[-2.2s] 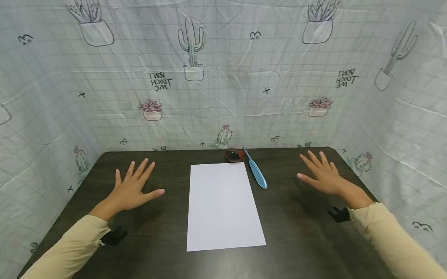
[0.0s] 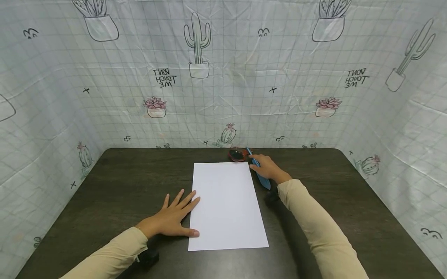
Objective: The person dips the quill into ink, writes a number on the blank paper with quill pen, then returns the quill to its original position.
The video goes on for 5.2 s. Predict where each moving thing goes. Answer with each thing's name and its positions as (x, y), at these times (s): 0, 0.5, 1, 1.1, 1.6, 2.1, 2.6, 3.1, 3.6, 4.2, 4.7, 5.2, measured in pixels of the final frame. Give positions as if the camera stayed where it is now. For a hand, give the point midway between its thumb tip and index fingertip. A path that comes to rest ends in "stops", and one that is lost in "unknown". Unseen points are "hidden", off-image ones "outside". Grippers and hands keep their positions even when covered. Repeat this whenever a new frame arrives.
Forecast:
blue quill pen: (260, 170) (260, 172) (263, 169) (262, 168) (249, 158) (253, 154) (273, 146) (270, 145) (263, 143) (256, 143) (252, 142) (252, 141)
right hand: (257, 160) (258, 161) (259, 157) (259, 155) (263, 151) (264, 148) (264, 146) (259, 149) (254, 149) stops

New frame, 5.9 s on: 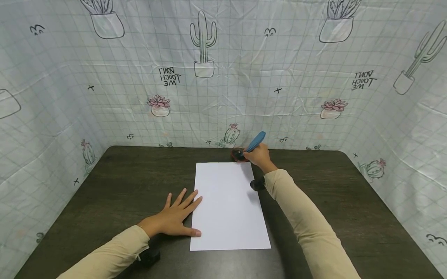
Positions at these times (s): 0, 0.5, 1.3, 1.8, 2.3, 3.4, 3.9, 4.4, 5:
blue quill pen: (254, 143) (255, 143) (254, 143) (253, 143) (254, 144) (251, 164) (249, 170) stops
right hand: (252, 152) (253, 152) (253, 153) (252, 152) (252, 151) (245, 171) (242, 176) stops

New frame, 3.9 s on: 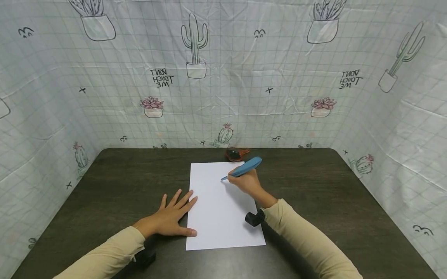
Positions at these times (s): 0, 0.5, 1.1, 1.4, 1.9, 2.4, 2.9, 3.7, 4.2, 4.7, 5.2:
blue quill pen: (243, 169) (243, 170) (243, 171) (241, 172) (240, 174) (240, 178) (242, 181) (249, 186) (254, 185) (257, 182) (255, 179)
right hand: (236, 175) (236, 176) (235, 177) (234, 178) (232, 181) (232, 184) (234, 189) (240, 193) (245, 193) (247, 189) (245, 185)

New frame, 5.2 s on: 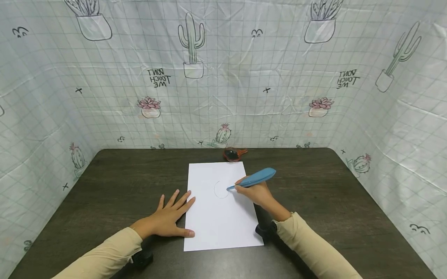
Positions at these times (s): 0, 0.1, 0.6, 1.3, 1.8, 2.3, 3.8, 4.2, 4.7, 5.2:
blue quill pen: (253, 179) (252, 179) (244, 179) (241, 181) (244, 177) (257, 166) (261, 164) (246, 169) (254, 170) (261, 166)
right hand: (243, 185) (242, 185) (235, 186) (232, 189) (233, 183) (244, 169) (260, 153) stops

